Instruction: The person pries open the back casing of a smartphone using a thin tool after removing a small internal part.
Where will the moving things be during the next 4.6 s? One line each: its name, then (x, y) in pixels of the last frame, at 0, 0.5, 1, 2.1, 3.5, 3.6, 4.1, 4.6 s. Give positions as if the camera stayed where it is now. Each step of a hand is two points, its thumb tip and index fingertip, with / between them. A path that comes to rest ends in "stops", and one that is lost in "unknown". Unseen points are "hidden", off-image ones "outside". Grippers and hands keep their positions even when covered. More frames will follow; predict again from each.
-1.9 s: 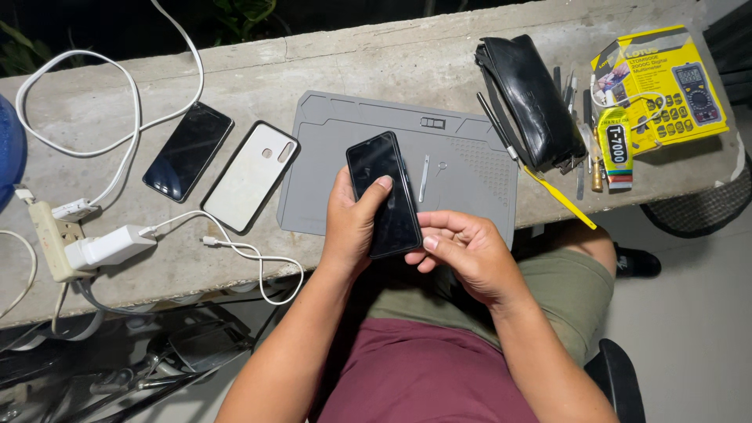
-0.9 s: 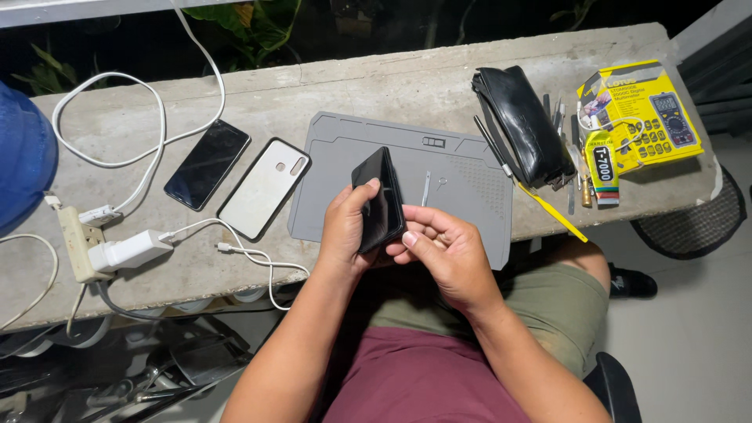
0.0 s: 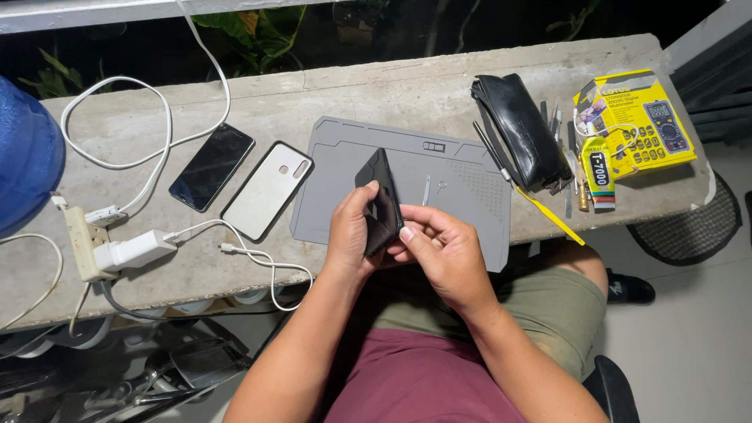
black smartphone with blue edge: (380, 201) (380, 202) (387, 205) (400, 220) (416, 205) (416, 206) (419, 208) (420, 211)
left hand: (374, 189)/(370, 199) (370, 187)/(371, 193) (377, 194)/(382, 198) (395, 203)/(390, 200) (416, 192)/(405, 162) (416, 191)/(406, 162) (423, 193)/(411, 163) (425, 198)/(416, 172)
right hand: (404, 230)/(398, 209) (409, 243)/(401, 218) (415, 243)/(399, 230) (428, 241)/(410, 225) (433, 245)/(418, 218) (433, 245)/(417, 219) (441, 251)/(421, 226) (444, 248)/(425, 235)

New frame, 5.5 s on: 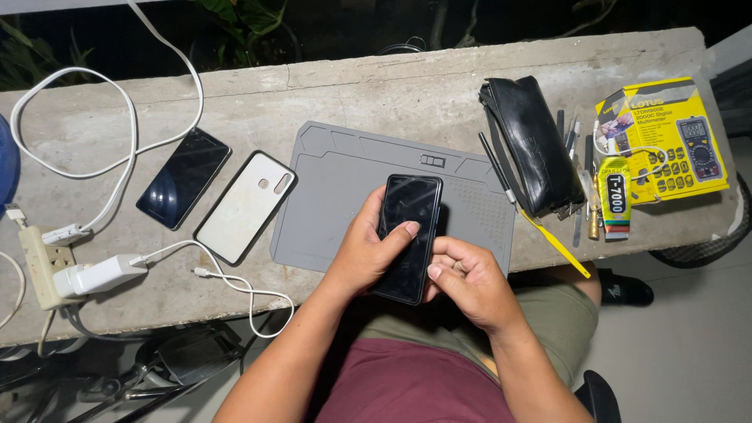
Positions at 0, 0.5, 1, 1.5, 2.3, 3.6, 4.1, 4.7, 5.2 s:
black smartphone with blue edge: (407, 239) (416, 237) (386, 211) (369, 206) (364, 209) (363, 213) (367, 214) (367, 215) (379, 222)
thin metal pry tool: (422, 212) (422, 212) (422, 212) (422, 212) hidden (447, 211) (435, 216) (432, 216) (439, 207)
left hand: (412, 223)/(404, 185) (419, 230)/(411, 189) (382, 203)/(385, 185) (356, 193)/(366, 197) (354, 197)/(362, 202) (372, 209)/(368, 189) (381, 213)/(372, 191) (383, 213)/(367, 192) (397, 223)/(379, 201)
right hand: (429, 266)/(412, 249) (454, 243)/(441, 235) (534, 233)/(527, 221) (449, 221)/(438, 217) (426, 211)/(421, 194) (445, 213)/(436, 207) (410, 219)/(422, 214) (408, 218)/(417, 214) (416, 208)/(425, 204)

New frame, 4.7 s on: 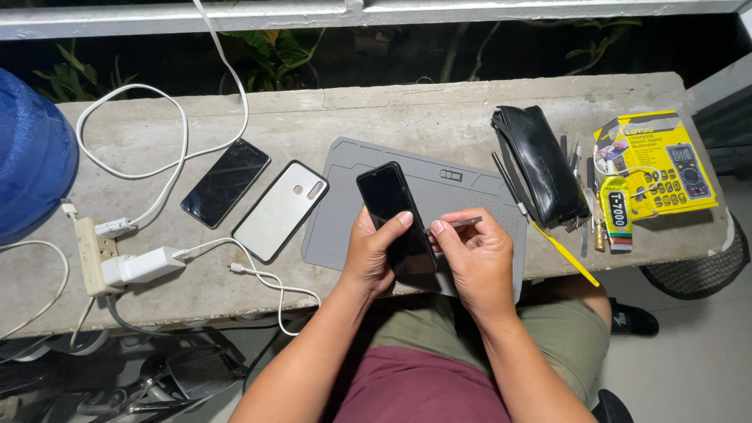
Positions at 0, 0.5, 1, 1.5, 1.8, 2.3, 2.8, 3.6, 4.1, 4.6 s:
black smartphone with blue edge: (397, 220) (407, 228) (410, 230) (412, 233) (414, 233) (440, 246) (437, 226) (432, 235) (434, 233) (432, 228)
thin metal pry tool: (455, 224) (463, 216) (466, 212) (469, 210) (469, 215) (539, 217) (494, 222) (486, 231) (485, 231) hidden
left hand: (413, 218)/(398, 200) (424, 228)/(407, 209) (432, 226)/(412, 208) (437, 230)/(412, 214) (437, 230)/(413, 214) (436, 261)/(438, 234) (419, 233)/(428, 224) (418, 232)/(410, 224) (420, 232)/(410, 223) (423, 231)/(411, 217)
right hand: (437, 222)/(444, 219) (444, 213)/(452, 210) (449, 204)/(458, 204) (452, 201)/(459, 202) (452, 208)/(460, 208) (538, 209)/(539, 206) (485, 221)/(482, 216) (477, 231)/(476, 224) (477, 228)/(473, 226) (475, 228)/(470, 233)

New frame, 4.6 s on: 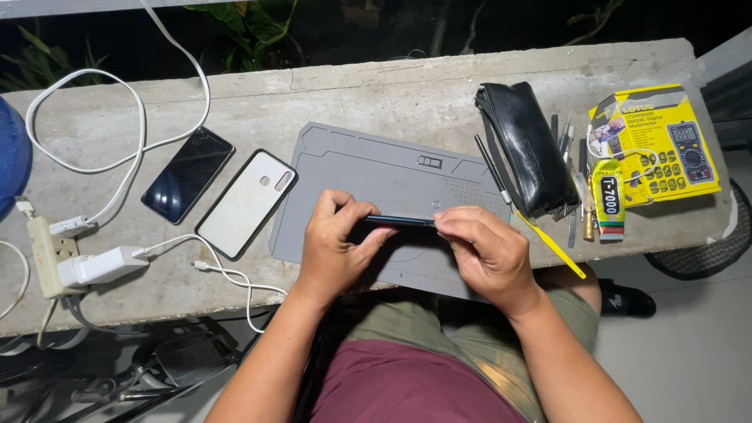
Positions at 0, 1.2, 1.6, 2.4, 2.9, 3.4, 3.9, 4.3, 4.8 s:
left hand: (390, 226)/(376, 212) (392, 225)/(377, 211) (391, 225)/(376, 210) (392, 221)/(375, 205) (394, 221)/(375, 203) (396, 221)/(377, 196) (395, 221)/(378, 194) (396, 219)/(365, 170) (397, 222)/(368, 174)
right hand: (441, 225)/(436, 231) (434, 223)/(431, 227) (436, 221)/(435, 222) (442, 212)/(447, 211) (438, 214)/(441, 217) (446, 208)/(448, 210) (444, 208)/(446, 209) (447, 199)/(449, 197) (448, 206)/(451, 204)

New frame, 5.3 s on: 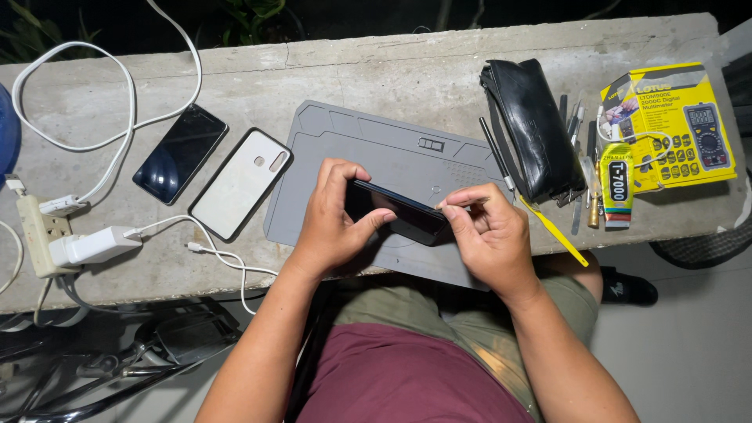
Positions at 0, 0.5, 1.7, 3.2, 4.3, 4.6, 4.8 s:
left hand: (393, 212)/(364, 178) (394, 214)/(363, 180) (409, 221)/(369, 184) (399, 221)/(363, 183) stops
right hand: (449, 206)/(452, 204) (438, 218)/(432, 222) (432, 226)/(430, 229) (434, 229)/(436, 230) (417, 231)/(417, 239) stops

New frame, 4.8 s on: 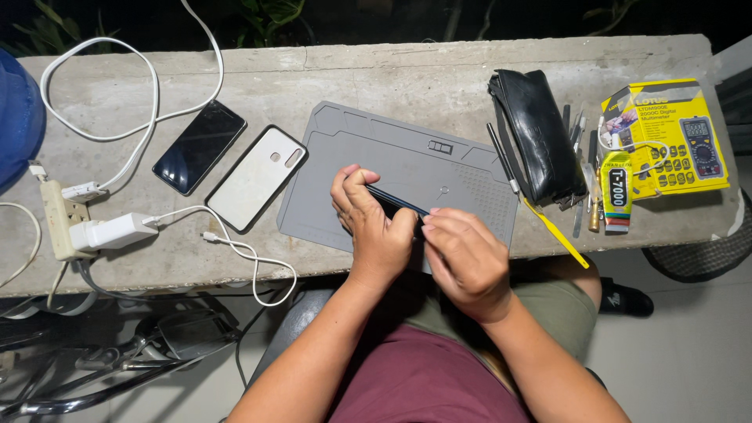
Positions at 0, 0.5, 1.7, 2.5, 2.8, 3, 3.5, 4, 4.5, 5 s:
black smartphone with blue edge: (404, 211) (405, 209) (396, 211) (387, 211) (386, 216) (387, 219) (385, 225) (388, 215) stops
thin metal pry tool: hidden (423, 244) (383, 231) (372, 227) (370, 235) (378, 227) (373, 237) hidden hidden hidden
left hand: (405, 218)/(376, 183) (402, 212)/(375, 185) (362, 205)/(367, 196) (346, 201)/(356, 190) (344, 204)/(353, 194) (342, 207)/(353, 196) (341, 212)/(353, 202) (341, 202)/(352, 192) stops
right hand: (427, 226)/(426, 231) (421, 225)/(418, 232) (383, 229)/(377, 226) (370, 209)/(371, 217) (364, 220)/(366, 225) (364, 209)/(372, 221) (364, 218)/(369, 229) (364, 220)/(366, 223) stops

